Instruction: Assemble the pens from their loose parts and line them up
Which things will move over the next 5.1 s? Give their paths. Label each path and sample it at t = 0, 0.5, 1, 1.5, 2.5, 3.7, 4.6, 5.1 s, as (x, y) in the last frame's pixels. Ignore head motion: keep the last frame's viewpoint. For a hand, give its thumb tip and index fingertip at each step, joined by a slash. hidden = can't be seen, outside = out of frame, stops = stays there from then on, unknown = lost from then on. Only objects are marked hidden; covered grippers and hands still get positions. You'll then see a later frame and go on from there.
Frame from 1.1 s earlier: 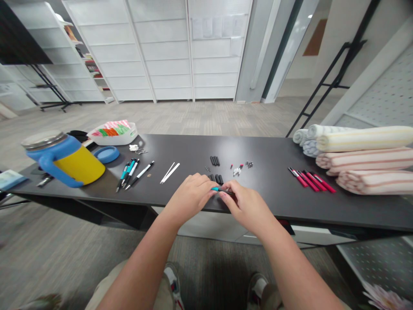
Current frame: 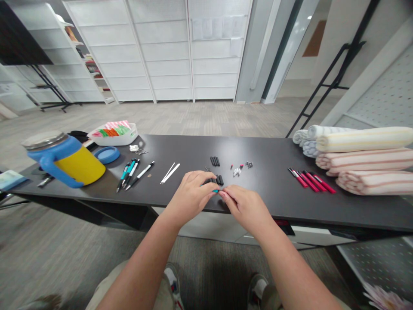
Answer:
teal pen: (216, 191) (215, 188) (216, 190) (200, 176) (208, 180) (211, 182) (210, 187) (209, 189)
black pen grip sleeve: hidden hidden hidden hidden (229, 180) (226, 180) (221, 186) (220, 187)
left hand: (214, 192)/(219, 188) (214, 192)/(220, 184) (214, 191)/(219, 188) (202, 178)/(204, 175) (208, 183)/(211, 179) (210, 187)/(214, 183) (211, 191)/(215, 187) (211, 192)/(218, 187)
right hand: (222, 193)/(222, 200) (222, 193)/(221, 199) (223, 194)/(219, 198) (223, 189)/(222, 173) (230, 188)/(228, 180) (237, 181)/(235, 176) (230, 186)/(235, 177) (227, 188)/(233, 181)

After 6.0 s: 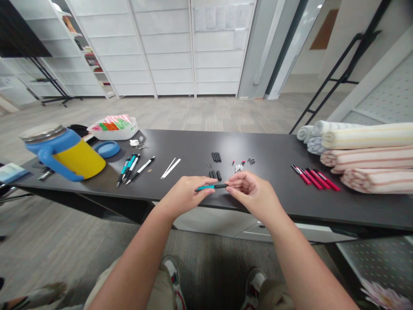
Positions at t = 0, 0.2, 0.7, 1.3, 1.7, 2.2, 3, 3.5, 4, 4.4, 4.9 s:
teal pen: (209, 187) (209, 187) (209, 189) (211, 190) (208, 185) (176, 168) (189, 171) (192, 174) (197, 179) (200, 183) (204, 185)
black pen grip sleeve: (221, 186) (220, 186) (220, 188) (220, 190) (219, 184) (184, 157) (197, 167) (201, 169) (205, 178) (208, 182) (213, 185)
small metal pen tip: hidden hidden hidden hidden hidden hidden hidden (251, 168) (247, 170) (219, 182) (219, 185)
left hand: (212, 191)/(218, 184) (212, 192)/(216, 187) (212, 193)/(217, 189) (214, 194)/(218, 190) (213, 188)/(215, 186) (182, 164)/(183, 167) (193, 172)/(193, 172) (196, 175)/(196, 174) (201, 182)/(203, 179) (203, 187)/(205, 182) (206, 189)/(210, 184)
right hand: (227, 189)/(231, 183) (226, 191)/(229, 185) (224, 193)/(227, 187) (223, 194)/(228, 191) (225, 187)/(229, 183) (247, 174)/(249, 169) (254, 169)/(252, 162) (255, 169)/(254, 168) (247, 170)/(248, 173) (219, 186)/(219, 184) (220, 188)/(218, 187)

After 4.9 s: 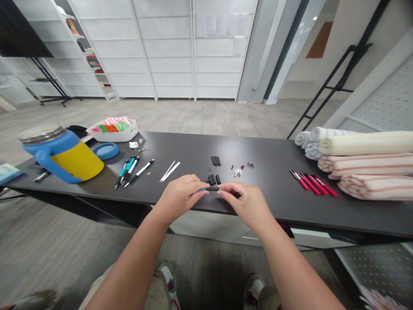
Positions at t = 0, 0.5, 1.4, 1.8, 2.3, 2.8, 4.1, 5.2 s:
teal pen: (203, 189) (203, 190) (201, 189) (202, 189) (202, 189) (147, 163) (152, 173) (142, 170)
black pen grip sleeve: (212, 189) (212, 190) (211, 189) (211, 190) (211, 191) (157, 160) hidden hidden
small metal pen tip: (218, 189) hidden hidden hidden hidden (164, 157) hidden hidden
left hand: (206, 193)/(209, 188) (205, 192)/(209, 188) (206, 194)/(208, 188) (206, 193)/(208, 188) (205, 192)/(206, 187) (156, 165)/(156, 160) (152, 177)/(149, 177) (161, 174)/(161, 178)
right hand: (220, 192)/(218, 191) (219, 190)/(221, 201) (218, 192)/(219, 200) (218, 192)/(222, 204) (219, 193)/(222, 204) (222, 190)/(222, 197) (218, 193)/(221, 200) (217, 194)/(220, 200)

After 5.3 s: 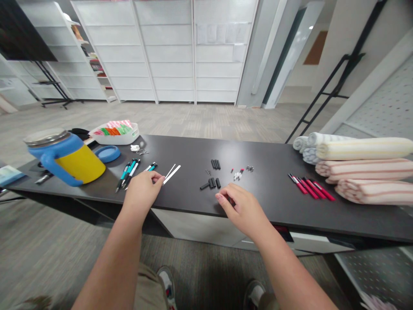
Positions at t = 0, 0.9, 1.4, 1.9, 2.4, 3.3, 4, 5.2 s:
white ink refill: (170, 172) (172, 173) (175, 174) (182, 164) (211, 174) (226, 188) (255, 179) (253, 174)
red pen barrel: (297, 183) (289, 183) (272, 179) (232, 186) (226, 194) (225, 204) (195, 174) (198, 175)
left hand: (163, 178)/(162, 181) (171, 177)/(168, 181) (171, 179)/(171, 183) (177, 171)/(177, 172) (208, 189)/(215, 183) (218, 205)/(222, 198) (198, 179)/(201, 178) (201, 178)/(203, 179)
right hand: (219, 196)/(221, 202) (291, 186)/(292, 190) (271, 181)/(274, 183) (234, 190)/(234, 191) (225, 198)/(224, 196) (232, 196)/(217, 189) (254, 178)/(246, 179) (241, 174)/(244, 176)

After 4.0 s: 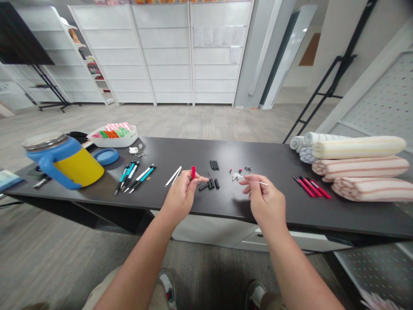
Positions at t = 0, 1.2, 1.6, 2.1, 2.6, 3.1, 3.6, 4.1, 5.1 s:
white ink refill: (252, 179) (251, 174) (249, 174) (248, 173) (246, 173) (242, 175) (237, 179) (236, 181) (235, 181)
red pen barrel: (193, 175) (196, 176) (197, 176) (197, 177) (198, 178) (197, 177) (200, 179) (210, 186) (209, 186)
left hand: (196, 180)/(199, 179) (199, 179)/(202, 180) (200, 180)/(202, 180) (200, 180)/(202, 181) (200, 181)/(203, 182) (201, 181)/(203, 182) (203, 184)/(206, 184) (209, 189)/(212, 185) (209, 190)/(211, 187)
right hand: (251, 178)/(244, 179) (239, 174)/(242, 176) (238, 175)/(241, 177) (237, 176)/(239, 177) (238, 175)/(239, 177) (234, 181)/(234, 180) (230, 185)/(232, 186) (227, 187)/(229, 191) (225, 188)/(224, 190)

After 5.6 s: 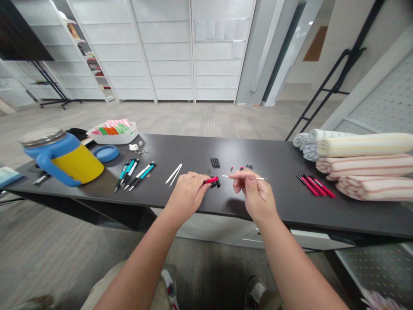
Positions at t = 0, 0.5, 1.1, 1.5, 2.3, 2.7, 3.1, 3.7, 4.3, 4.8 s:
white ink refill: (244, 177) (230, 180) (224, 179) (221, 181) (191, 159) (192, 158) (195, 161) (215, 173) (219, 179) (228, 195)
red pen barrel: (206, 182) (207, 183) (207, 182) (207, 183) (190, 170) (189, 168) (192, 170) (204, 178) (208, 183) (216, 193)
tiny metal spring: hidden hidden hidden hidden hidden hidden (215, 163) (228, 179) (226, 181) (221, 182)
left hand: (208, 185)/(211, 183) (209, 186)/(212, 184) (208, 186)/(211, 183) (209, 186)/(211, 184) (193, 172)/(196, 171) (192, 171)/(196, 170) (194, 173)/(198, 173) (205, 182)/(208, 181) (209, 187)/(214, 185) (216, 196)/(222, 193)
right hand: (247, 176)/(229, 180) (226, 180)/(223, 174) (226, 180)/(224, 181) (225, 182)/(223, 183) (216, 169)/(214, 172) (211, 171)/(209, 172) (216, 167)/(215, 168) (229, 179)/(230, 180) (227, 177)/(230, 180) (223, 178)/(226, 179)

